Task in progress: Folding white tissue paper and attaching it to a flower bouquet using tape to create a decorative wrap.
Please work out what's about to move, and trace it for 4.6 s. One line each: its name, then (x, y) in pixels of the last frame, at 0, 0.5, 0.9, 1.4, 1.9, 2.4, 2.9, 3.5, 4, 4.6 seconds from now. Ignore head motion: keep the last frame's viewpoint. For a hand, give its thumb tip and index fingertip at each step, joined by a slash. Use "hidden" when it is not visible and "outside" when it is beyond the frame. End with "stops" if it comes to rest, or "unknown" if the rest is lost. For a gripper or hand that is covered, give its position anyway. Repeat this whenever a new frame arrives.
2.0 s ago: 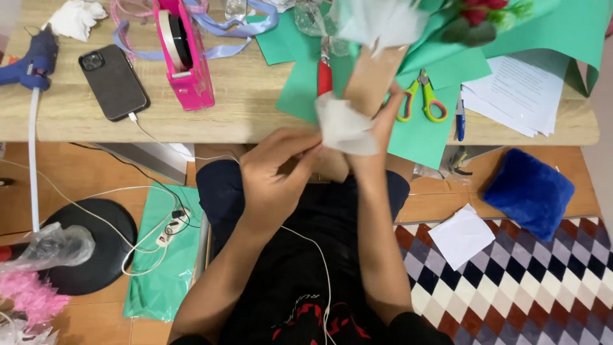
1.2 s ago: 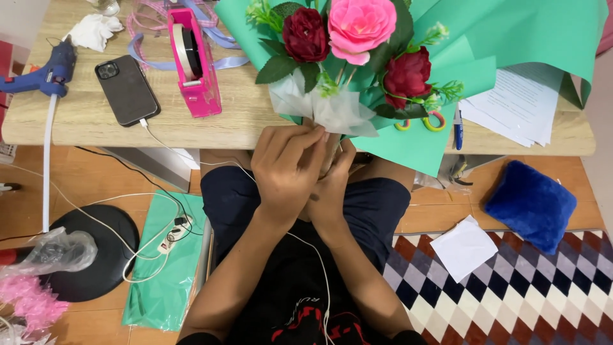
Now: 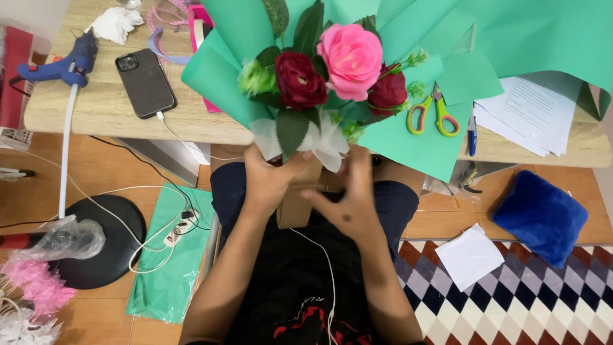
rose bouquet in green paper with cardboard handle: (324, 91) (316, 107) (290, 108) (310, 116) (316, 118) (316, 119) (331, 125) (344, 123) (331, 121) (367, 125)
folded white tissue paper: (328, 144) (312, 160) (285, 143) (305, 151) (311, 156) (311, 155) (326, 179) (335, 160) (325, 150) (363, 170)
left hand: (312, 159)/(291, 131) (310, 163)/(299, 186) (290, 159)/(290, 175) (310, 170)/(306, 181) (307, 176)/(307, 173) (307, 178)/(305, 174) (316, 186)/(311, 164) (332, 181)/(298, 144) (321, 176)/(321, 165) (340, 187)/(311, 134)
right hand: (300, 195)/(344, 136) (308, 167)/(331, 142) (301, 170)/(311, 170) (310, 162)/(322, 148) (316, 163)/(324, 169) (314, 162)/(321, 173) (325, 194)/(331, 164) (336, 181)/(332, 173) (332, 190)/(335, 171) (349, 183)/(347, 167)

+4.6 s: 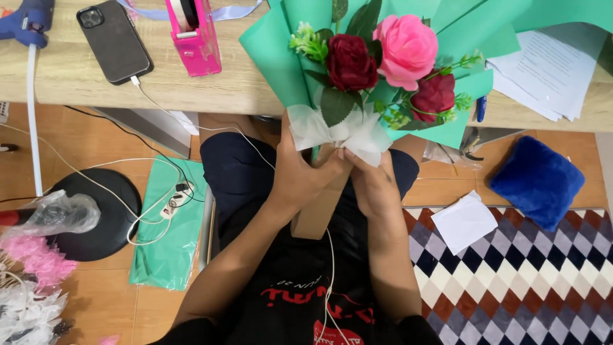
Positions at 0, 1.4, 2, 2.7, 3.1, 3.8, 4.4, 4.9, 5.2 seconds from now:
rose bouquet in green paper with cardboard handle: (369, 86) (136, 43) (120, 60) (126, 59) (126, 50) (162, 23) (156, 12) (206, 30) (198, 29)
folded white tissue paper: (364, 137) (152, 84) (144, 92) (145, 86) (119, 55) (150, 14) (166, 25) (233, 46) (219, 41)
pink tape dispenser: (193, 29) hidden (208, 60) (203, 50) (199, 45) (202, 44) (203, 33) stops
left hand: (339, 156)/(306, 97) (180, 109)/(159, 133) (165, 121)/(164, 140) (167, 115)/(165, 143) (147, 90)/(153, 83) (166, 46)/(178, 45) (184, 67)/(178, 73) (227, 87)/(200, 83) (218, 85)/(196, 87)
right hand: (349, 152)/(347, 134) (308, 100)/(312, 103) (213, 25)/(202, 29) (213, 54)/(212, 50) (233, 39)/(223, 47) (224, 47)/(220, 54) (236, 54)/(237, 52) (233, 77)/(225, 91) (252, 104)/(247, 66)

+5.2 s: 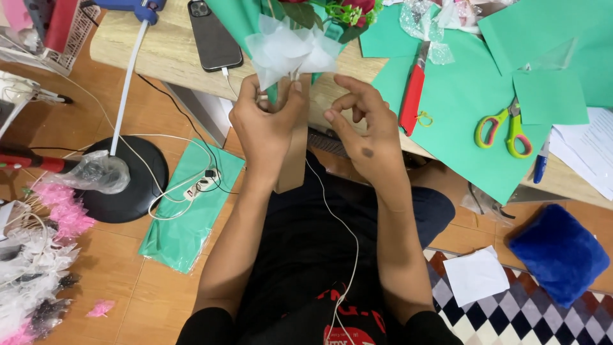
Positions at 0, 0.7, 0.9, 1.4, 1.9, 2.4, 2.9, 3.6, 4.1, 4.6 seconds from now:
rose bouquet in green paper with cardboard handle: (297, 38) (429, 111) (436, 115) (438, 117) (443, 108) (432, 97) (434, 110) (458, 69) (458, 54) (396, 47)
folded white tissue paper: (311, 53) (422, 136) (428, 138) (431, 142) (428, 139) (422, 131) (423, 156) (448, 89) (447, 55) (393, 36)
left hand: (299, 90)/(278, 87) (399, 158)/(377, 149) (403, 163)/(380, 151) (404, 163)/(383, 150) (405, 149)/(392, 145) (402, 138)/(389, 147) (398, 153)/(385, 162) (373, 135)/(365, 118) (368, 146)/(365, 126) (370, 136)/(353, 75)
right hand: (327, 113)/(335, 79) (410, 164)/(454, 155) (409, 160)/(453, 152) (410, 151)/(465, 148) (414, 146)/(477, 149) (415, 161)/(440, 163) (421, 159)/(436, 137) (429, 135)/(421, 131) (432, 114)/(433, 104) (399, 112)/(432, 88)

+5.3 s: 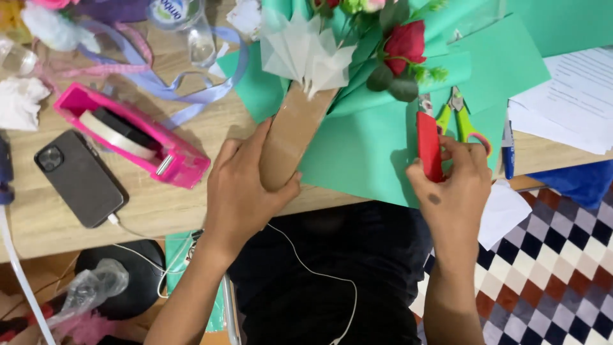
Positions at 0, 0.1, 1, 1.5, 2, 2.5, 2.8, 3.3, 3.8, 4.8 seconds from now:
rose bouquet in green paper with cardboard handle: (340, 43) (341, 51) (368, 73) (363, 96) (386, 53) (347, 82) (362, 95) (347, 121) (325, 101) (23, 218)
folded white tissue paper: (323, 60) (324, 67) (362, 97) (357, 116) (369, 116) (359, 174) (362, 182) (359, 201) (358, 157) (103, 203)
pink tape dispenser: (132, 136) (132, 136) (132, 136) (132, 136) (132, 136) (132, 136) (132, 136) (132, 136) (132, 136) (147, 139)
red box cutter: (428, 142) (422, 144) (447, 184) stops
left hand: (295, 177)/(267, 119) (294, 181)/(268, 123) (301, 212)/(268, 165) (301, 232)/(284, 198) (345, 239)/(319, 206) (308, 225)/(287, 189) (307, 226)/(302, 188) (317, 238)/(302, 185) (304, 213)/(327, 154) (120, 298)/(141, 226)
right hand: (417, 163)/(440, 140) (409, 164)/(430, 144) (378, 200)/(384, 185) (342, 191)/(359, 175) (353, 218)/(380, 171) (353, 243)/(381, 202) (354, 249)/(385, 212) (347, 257)/(370, 218) (345, 249)/(352, 225) (162, 97)/(172, 108)

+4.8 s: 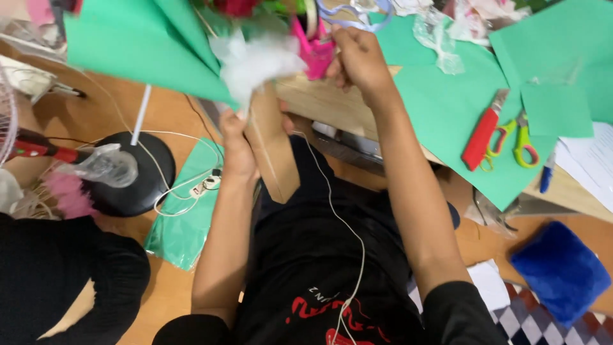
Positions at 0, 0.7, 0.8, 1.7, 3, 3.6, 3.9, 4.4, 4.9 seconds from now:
rose bouquet in green paper with cardboard handle: (235, 38) (270, 47) (266, 43) (289, 35) (261, 19) (314, 19) (322, 22) (357, 43) (368, 48)
folded white tissue paper: (273, 58) (287, 94) (280, 91) (298, 89) (298, 44) (341, 40) (351, 44) (377, 82) (389, 93)
pink tape dispenser: (314, 43) hidden hidden hidden (268, 10) stops
left hand: (242, 112)/(269, 90) (251, 120)/(301, 110) (241, 121)/(302, 110) (262, 116)/(306, 106) (261, 94)/(288, 90) (303, 86)/(319, 89) (317, 89)/(330, 100) (341, 105)/(322, 88) (346, 112)/(328, 91)
right hand: (338, 28)/(326, 44) (325, 32)/(328, 59) (330, 32)/(330, 58) (343, 46)/(336, 54) (332, 50)/(336, 48) (330, 122)/(331, 119) (335, 124)/(335, 118) (356, 111)/(397, 91) (352, 109)/(405, 81)

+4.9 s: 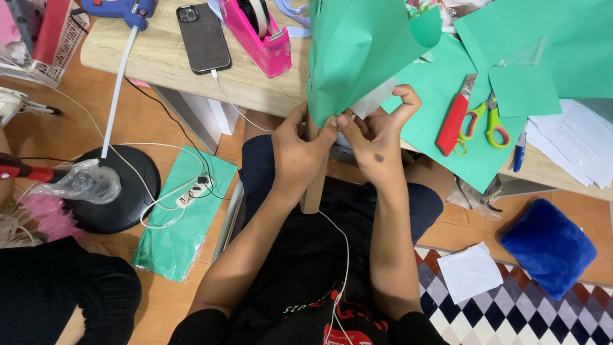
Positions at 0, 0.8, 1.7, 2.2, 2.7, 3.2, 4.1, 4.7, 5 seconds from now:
rose bouquet in green paper with cardboard handle: (350, 58) (341, 57) (368, 66) (359, 63) (342, 65) (378, 61) (331, 78) (340, 67) (342, 70)
folded white tissue paper: (374, 99) (367, 70) (388, 93) (382, 83) (368, 110) (378, 109) (341, 127) (348, 115) (347, 118)
left hand: (335, 120)/(315, 101) (325, 106)/(324, 97) (342, 128)/(339, 100) (332, 115)/(349, 115) (317, 119)/(336, 115) (332, 128)/(334, 116) (335, 155)/(337, 149) (351, 150)/(340, 151) (347, 154)/(343, 154)
right hand: (340, 117)/(389, 87) (348, 122)/(389, 95) (351, 115)/(402, 94) (353, 125)/(396, 104) (327, 128)/(386, 122) (340, 131)/(357, 107) (466, 70)/(467, 64) (374, 140)/(370, 143) (367, 142)/(364, 145)

